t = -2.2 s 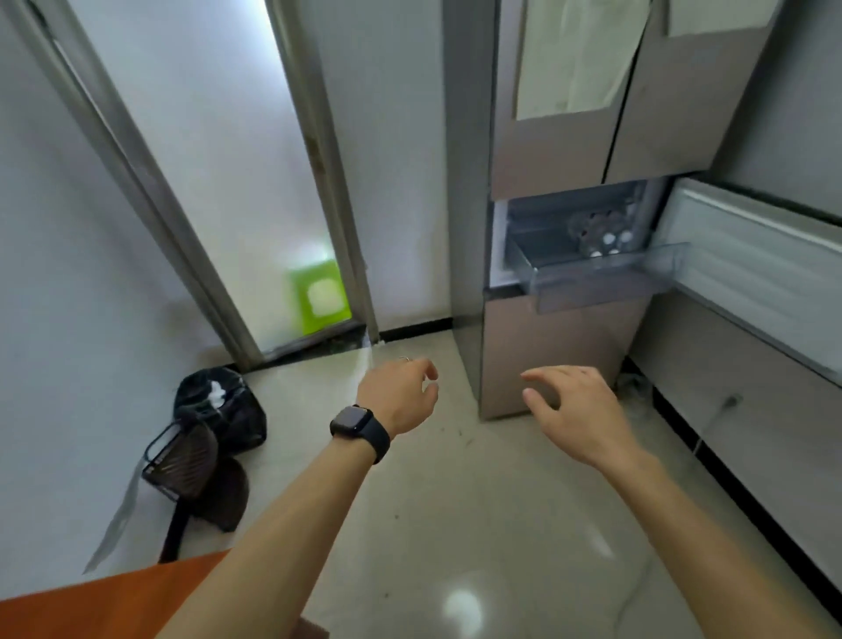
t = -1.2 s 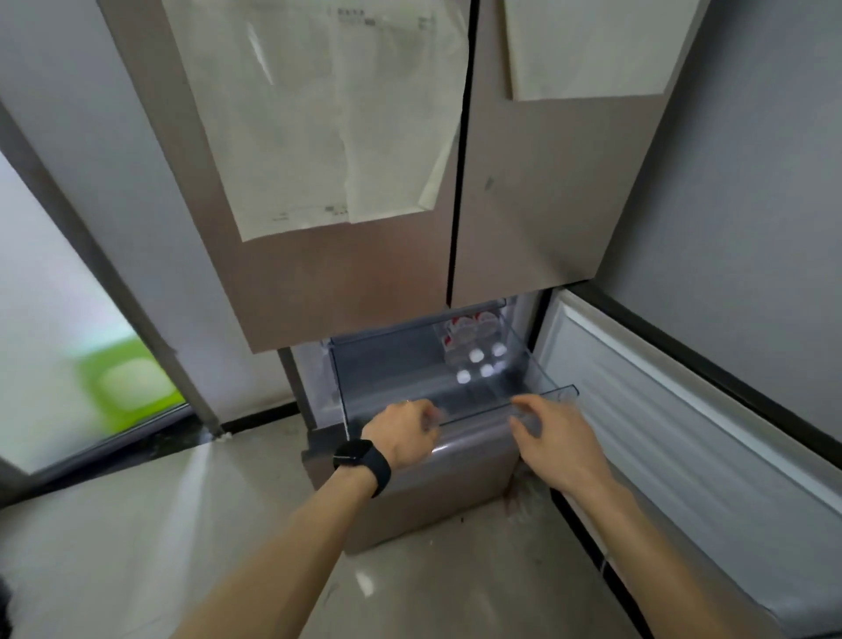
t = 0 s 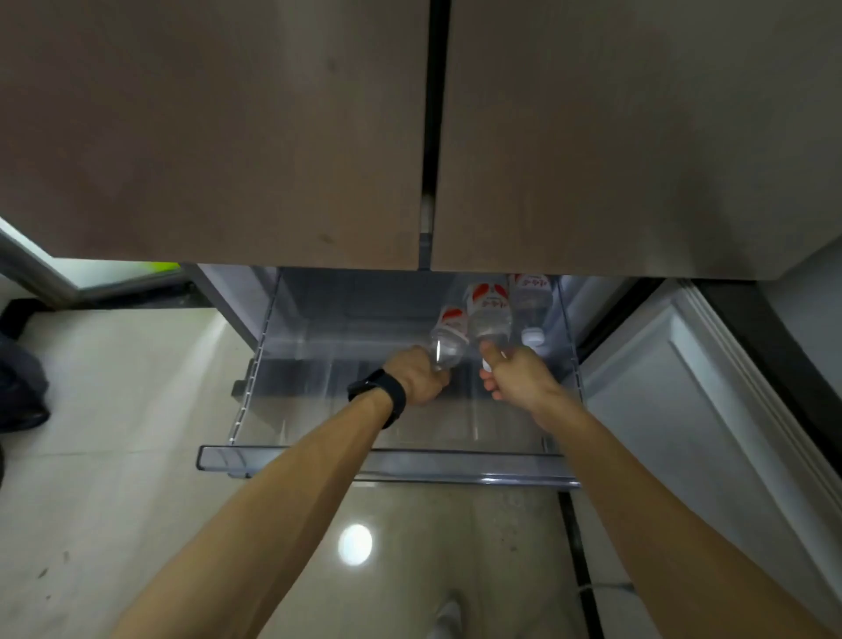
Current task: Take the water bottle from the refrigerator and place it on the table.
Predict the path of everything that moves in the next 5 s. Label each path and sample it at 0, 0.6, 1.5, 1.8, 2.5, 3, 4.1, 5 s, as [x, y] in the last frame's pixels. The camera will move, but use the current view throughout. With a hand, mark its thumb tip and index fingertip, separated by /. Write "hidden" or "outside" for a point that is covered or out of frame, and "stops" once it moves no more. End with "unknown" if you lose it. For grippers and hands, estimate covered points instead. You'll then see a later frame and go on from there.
clear water bottle with red label: [450, 336] [380, 391] [411, 375] [382, 380] outside hidden hidden hidden
clear water bottle with red label: [488, 318] [483, 389] [466, 373] [471, 372] outside hidden hidden hidden
left hand: [446, 370]/[437, 377] [372, 342]/[343, 340] [436, 400]/[410, 354] [402, 404]/[385, 354] outside unknown
right hand: [484, 342]/[479, 362] [523, 387]/[542, 392] [443, 411]/[460, 347] [446, 399]/[467, 344] outside unknown

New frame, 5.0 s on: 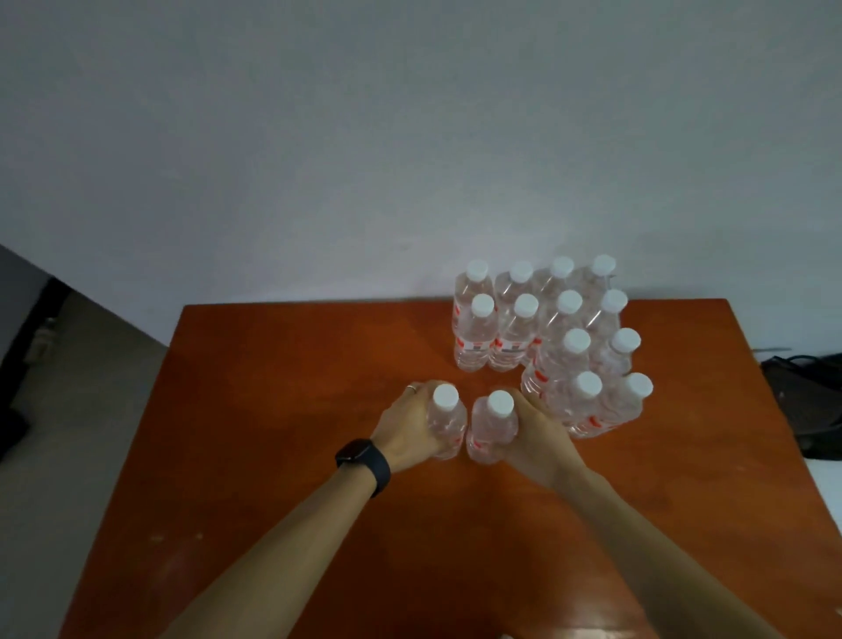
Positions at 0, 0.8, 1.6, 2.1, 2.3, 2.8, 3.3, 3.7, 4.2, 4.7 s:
clear water bottle with red label: [446, 423] [477, 373] [489, 359] [495, 366] [496, 375] [496, 401] [499, 394] [515, 431] [582, 489] hidden
clear water bottle with red label: [492, 426] [511, 375] [512, 368] [513, 369] [514, 370] [519, 375] [519, 375] [519, 375] [519, 375] hidden
left hand: [464, 437]/[453, 384] [496, 386]/[479, 348] [505, 370]/[485, 327] [508, 368]/[486, 332] [509, 377]/[485, 339] [510, 379]/[508, 334] [502, 365]/[500, 348] [523, 378]/[533, 343] outside unknown
right hand: [482, 452]/[491, 391] [511, 365]/[524, 348] [523, 346]/[533, 325] [530, 355]/[533, 322] [535, 356]/[540, 320] [577, 418]/[592, 373] [590, 427]/[598, 374] [617, 452]/[619, 406] outside unknown

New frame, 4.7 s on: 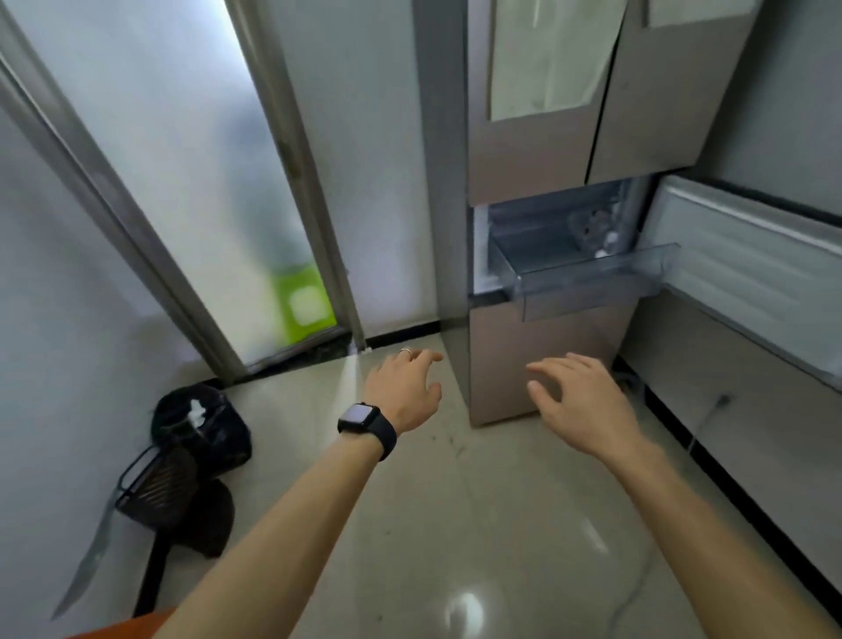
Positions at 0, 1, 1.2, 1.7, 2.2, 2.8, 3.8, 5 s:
clear water bottle with red label: hidden [595, 234] [595, 234] [594, 235] [585, 236] [587, 225] [592, 225] [391, 443]
clear water bottle with red label: [600, 228] [600, 228] [600, 228] [606, 228] [608, 225] [617, 231] [606, 236] [417, 368]
left hand: [437, 382]/[439, 353] [599, 239]/[594, 238] [610, 240]/[604, 242] [601, 250]/[594, 260] [584, 250]/[570, 253] [574, 221]/[565, 222] [600, 238]/[582, 227] [402, 433]/[356, 441]
right hand: [533, 383]/[531, 366] [642, 223]/[646, 218] [634, 223]/[634, 222] [610, 228]/[610, 236] [616, 231]/[618, 241] [630, 208]/[636, 215] [601, 240]/[610, 227] [436, 379]/[404, 361]

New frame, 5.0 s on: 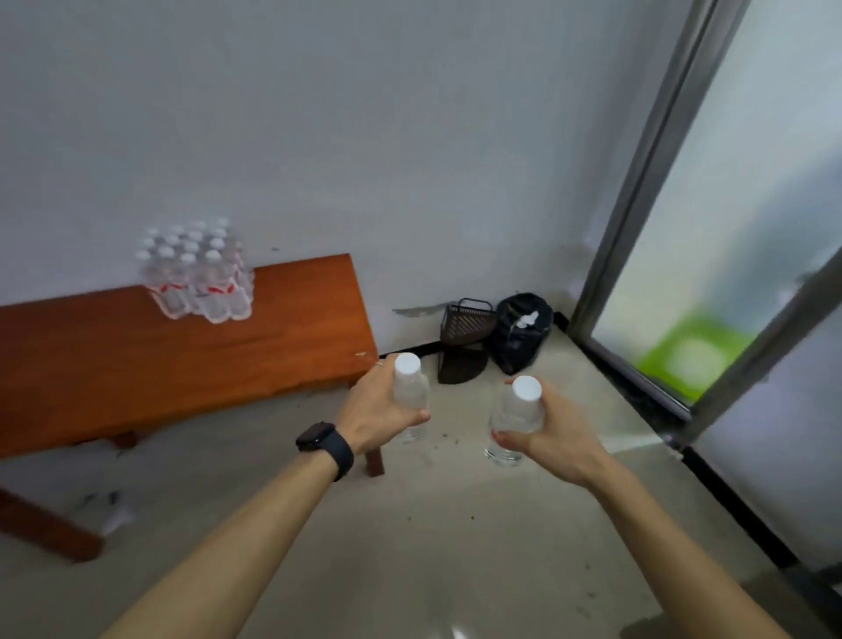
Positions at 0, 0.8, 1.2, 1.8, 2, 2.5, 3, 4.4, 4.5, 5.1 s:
clear water bottle with red label: [409, 395] [172, 320] [133, 305] [123, 286] [121, 284] [128, 279] [130, 272] [139, 280] stops
clear water bottle with red label: [513, 420] [262, 318] [203, 312] [153, 293] [150, 296] [156, 277] [162, 283] [171, 287] stops
left hand: [432, 413]/[417, 373] [198, 326]/[179, 319] [156, 311]/[144, 305] [138, 295]/[140, 283] [133, 286]/[136, 278] [140, 281]/[143, 269] [145, 275]/[144, 264] [160, 249]/[160, 236] [160, 249]/[160, 237] [270, 268]/[287, 259]
right hand: [498, 440]/[508, 398] [259, 323]/[255, 302] [195, 313]/[192, 296] [143, 296]/[144, 267] [137, 287]/[148, 275] [144, 268]/[154, 259] [154, 270]/[160, 259] [183, 241]/[194, 234] [182, 239]/[193, 234] [290, 284]/[304, 279]

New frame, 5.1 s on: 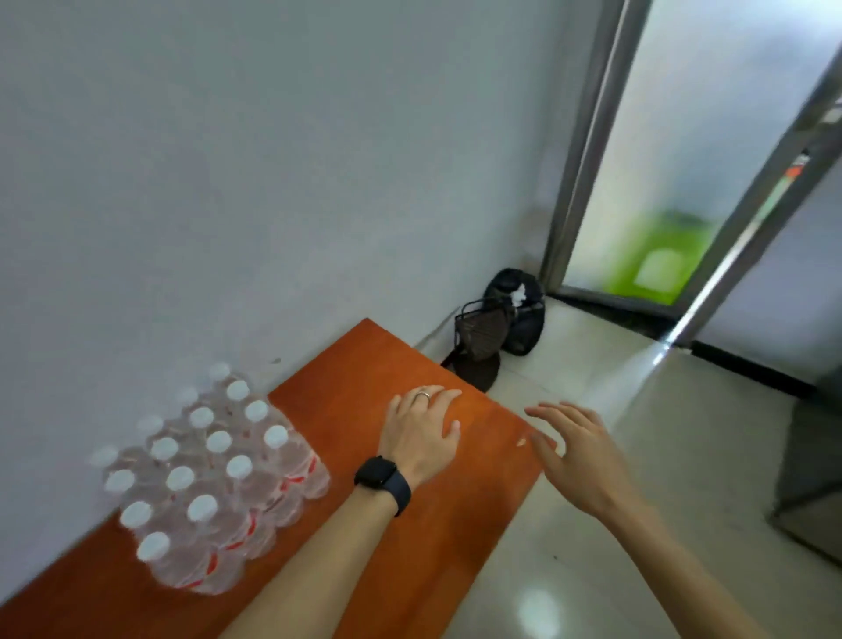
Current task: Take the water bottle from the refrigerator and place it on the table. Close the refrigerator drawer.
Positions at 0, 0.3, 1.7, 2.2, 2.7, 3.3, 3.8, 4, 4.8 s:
left hand: [459, 417]/[460, 387] [774, 422]/[779, 391] outside outside outside outside outside outside outside
right hand: [530, 428]/[526, 407] outside outside outside outside outside outside outside outside

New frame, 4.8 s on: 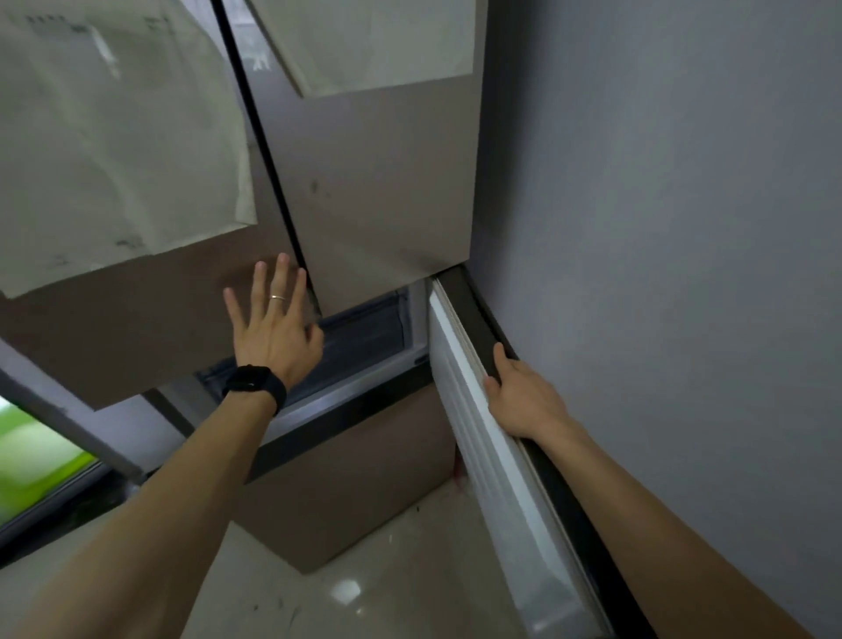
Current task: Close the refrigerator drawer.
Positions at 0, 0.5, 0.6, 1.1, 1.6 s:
refrigerator compartment door with white lining: [520, 455] [364, 461] [355, 443] [346, 398] [343, 389]
left hand: [313, 326]/[295, 272] [200, 360]/[192, 301] [198, 362]/[191, 301] [195, 361]/[194, 303] [195, 362]/[194, 308]
right hand: [487, 374]/[500, 340] [350, 378]/[394, 344] [334, 375]/[380, 341] [289, 370]/[323, 325] [277, 353]/[294, 309]

